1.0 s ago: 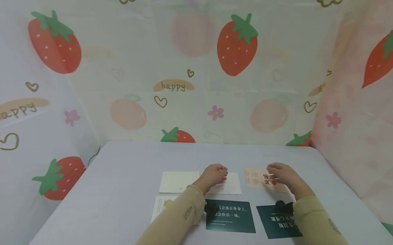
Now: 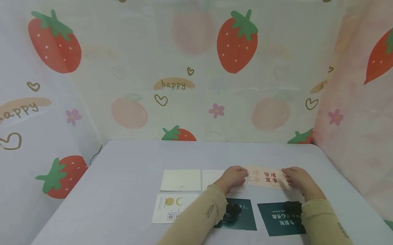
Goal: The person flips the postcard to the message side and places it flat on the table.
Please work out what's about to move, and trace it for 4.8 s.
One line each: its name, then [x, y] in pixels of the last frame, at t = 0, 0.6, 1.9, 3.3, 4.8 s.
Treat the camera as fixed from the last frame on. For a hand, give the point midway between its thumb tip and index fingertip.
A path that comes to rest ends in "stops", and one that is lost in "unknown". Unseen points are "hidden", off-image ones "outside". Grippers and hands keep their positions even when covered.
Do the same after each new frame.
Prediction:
pink postcard with red characters: [267, 178] [268, 178] [267, 178] [264, 174] [263, 170]

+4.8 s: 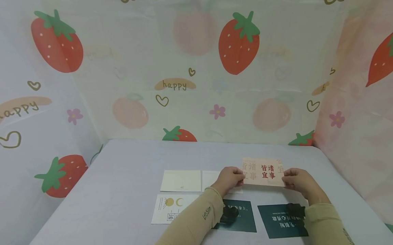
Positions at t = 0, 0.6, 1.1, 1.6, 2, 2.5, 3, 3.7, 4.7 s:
pink postcard with red characters: [263, 172] [264, 171] [264, 171] [265, 173] [263, 177] [265, 183] [263, 186] [262, 184] [266, 183]

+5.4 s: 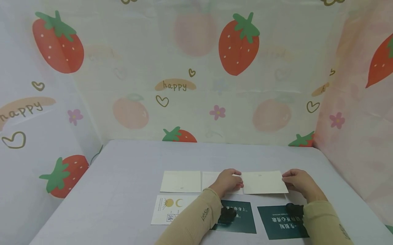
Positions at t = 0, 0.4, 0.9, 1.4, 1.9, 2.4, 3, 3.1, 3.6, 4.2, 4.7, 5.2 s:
left hand: [237, 173] [237, 173] [237, 174] [237, 174] [237, 178] [243, 190] [246, 199] [246, 199] [247, 200] stops
right hand: [274, 175] [274, 176] [274, 177] [274, 176] [277, 178] [286, 187] [294, 193] [295, 194] [293, 195] [290, 195] stops

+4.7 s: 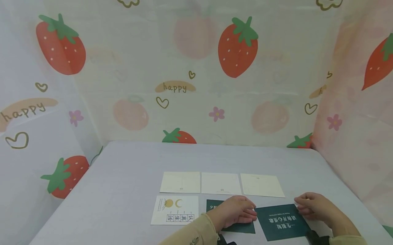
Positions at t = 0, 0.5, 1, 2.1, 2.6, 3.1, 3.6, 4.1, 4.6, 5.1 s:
dark green postcard with short centered text: [282, 222] [283, 222] [283, 221] [284, 215] [282, 206] [276, 197] [273, 196] [271, 192] stops
left hand: [248, 201] [248, 201] [248, 201] [247, 197] [246, 194] [248, 194] [247, 193] stops
right hand: [286, 195] [287, 194] [287, 195] [288, 195] [287, 188] [285, 182] [282, 182] [280, 186] [282, 187] [284, 187]

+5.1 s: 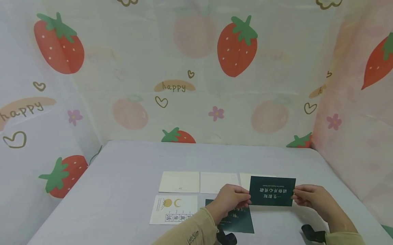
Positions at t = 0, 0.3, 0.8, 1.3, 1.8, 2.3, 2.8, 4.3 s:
dark green postcard with short centered text: [272, 191] [273, 191] [271, 195] [274, 197] [270, 198] [269, 198] [272, 198] [276, 205]
right hand: [283, 187] [283, 188] [283, 188] [282, 189] [281, 191] [280, 190] [284, 191] [289, 198]

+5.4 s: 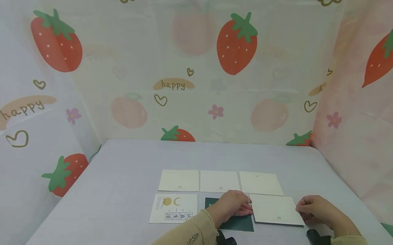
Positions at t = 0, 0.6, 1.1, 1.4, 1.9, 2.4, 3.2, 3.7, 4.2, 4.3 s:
dark green postcard with two long text lines: [234, 220] [234, 220] [234, 220] [234, 220] [234, 220] [234, 220] [234, 220] [234, 220] [225, 217] [225, 216]
left hand: [245, 196] [246, 197] [246, 197] [246, 197] [240, 191] [226, 189] [204, 189] [197, 188] stops
right hand: [287, 203] [287, 202] [286, 201] [286, 200] [278, 192] [262, 186] [245, 190] [244, 190] [240, 189] [239, 189]

